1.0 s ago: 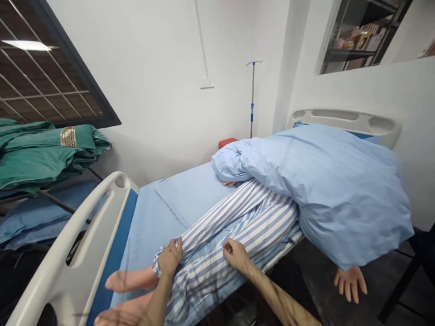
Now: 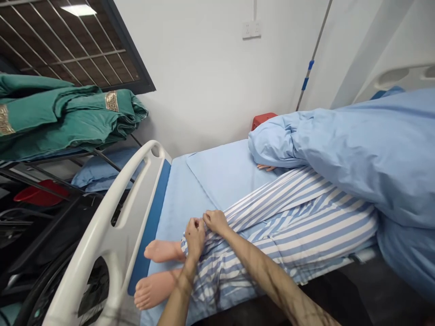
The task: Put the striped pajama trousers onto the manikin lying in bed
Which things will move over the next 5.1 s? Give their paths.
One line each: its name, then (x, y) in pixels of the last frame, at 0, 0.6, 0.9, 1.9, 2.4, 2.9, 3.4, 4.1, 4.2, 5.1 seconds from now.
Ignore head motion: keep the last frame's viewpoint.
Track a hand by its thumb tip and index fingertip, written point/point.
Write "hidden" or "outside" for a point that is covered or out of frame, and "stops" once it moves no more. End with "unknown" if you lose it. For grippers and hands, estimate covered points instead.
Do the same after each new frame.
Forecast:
left hand: (198, 218)/(202, 224) (207, 211)/(211, 216) (209, 211)/(213, 215) (209, 209)/(212, 219) (209, 188)/(213, 198) (218, 201)/(223, 205) (221, 201)/(225, 204) (225, 179)/(230, 185) (226, 177)/(231, 183) (235, 195)/(238, 198)
right hand: (204, 215)/(207, 222) (209, 208)/(212, 217) (207, 202)/(212, 211) (214, 208)/(217, 215) (220, 202)/(226, 208) (221, 199)/(226, 206) (227, 187)/(233, 192) (234, 191)/(240, 197) (235, 190)/(241, 197) (245, 178)/(251, 184)

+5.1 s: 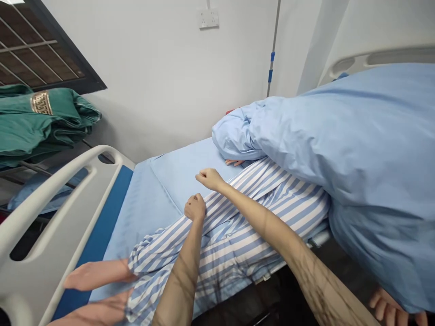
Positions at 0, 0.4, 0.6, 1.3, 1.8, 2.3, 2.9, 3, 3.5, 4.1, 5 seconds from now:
left hand: (195, 197)/(201, 200) (200, 193)/(202, 200) (202, 175)/(202, 182) (214, 188)/(216, 191) (214, 188)/(217, 194) (210, 168)/(211, 175) (220, 176)/(227, 183) (220, 176)/(226, 184) (220, 177)/(226, 185) (224, 163)/(231, 168) (231, 171)/(236, 177)
right hand: (200, 177)/(206, 183) (208, 183)/(215, 189) (209, 180)/(216, 186) (210, 179)/(215, 184) (219, 178)/(226, 183) (220, 173)/(228, 180) (221, 168)/(226, 177) (219, 163)/(226, 172) (229, 166)/(233, 176) (232, 162)/(234, 172) (239, 158)/(236, 164)

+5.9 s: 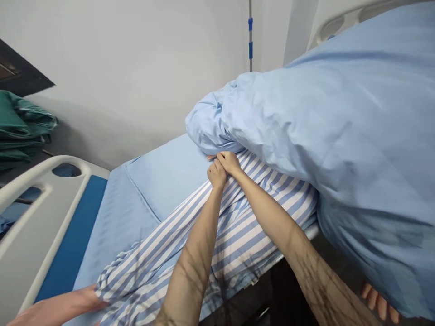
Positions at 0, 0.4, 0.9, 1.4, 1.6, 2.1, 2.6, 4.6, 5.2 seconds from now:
left hand: (215, 161)/(221, 164) (213, 159)/(224, 167) (192, 163)/(193, 175) (112, 225)/(117, 237) (135, 239)/(141, 248) (128, 245)/(138, 245) (122, 245)/(127, 249) (131, 219)/(133, 232) (145, 222)/(144, 235)
right hand: (217, 154)/(215, 161) (212, 143)/(216, 155) (223, 152)/(224, 161) (223, 153)/(225, 162) (224, 154)/(226, 163) (103, 224)/(115, 235) (116, 245)/(121, 256) (138, 218)/(144, 232) (135, 216)/(141, 227)

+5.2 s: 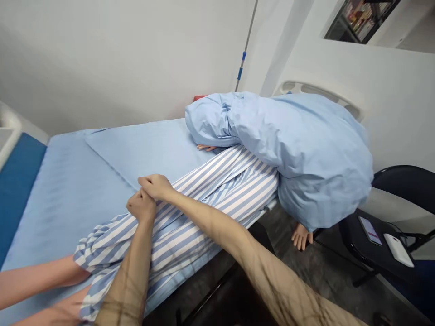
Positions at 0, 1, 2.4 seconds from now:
left hand: (143, 190)/(145, 200) (140, 174)/(147, 184) (153, 174)/(160, 183)
right hand: (139, 180)/(148, 190) (157, 173)/(163, 186) (165, 169)/(176, 179)

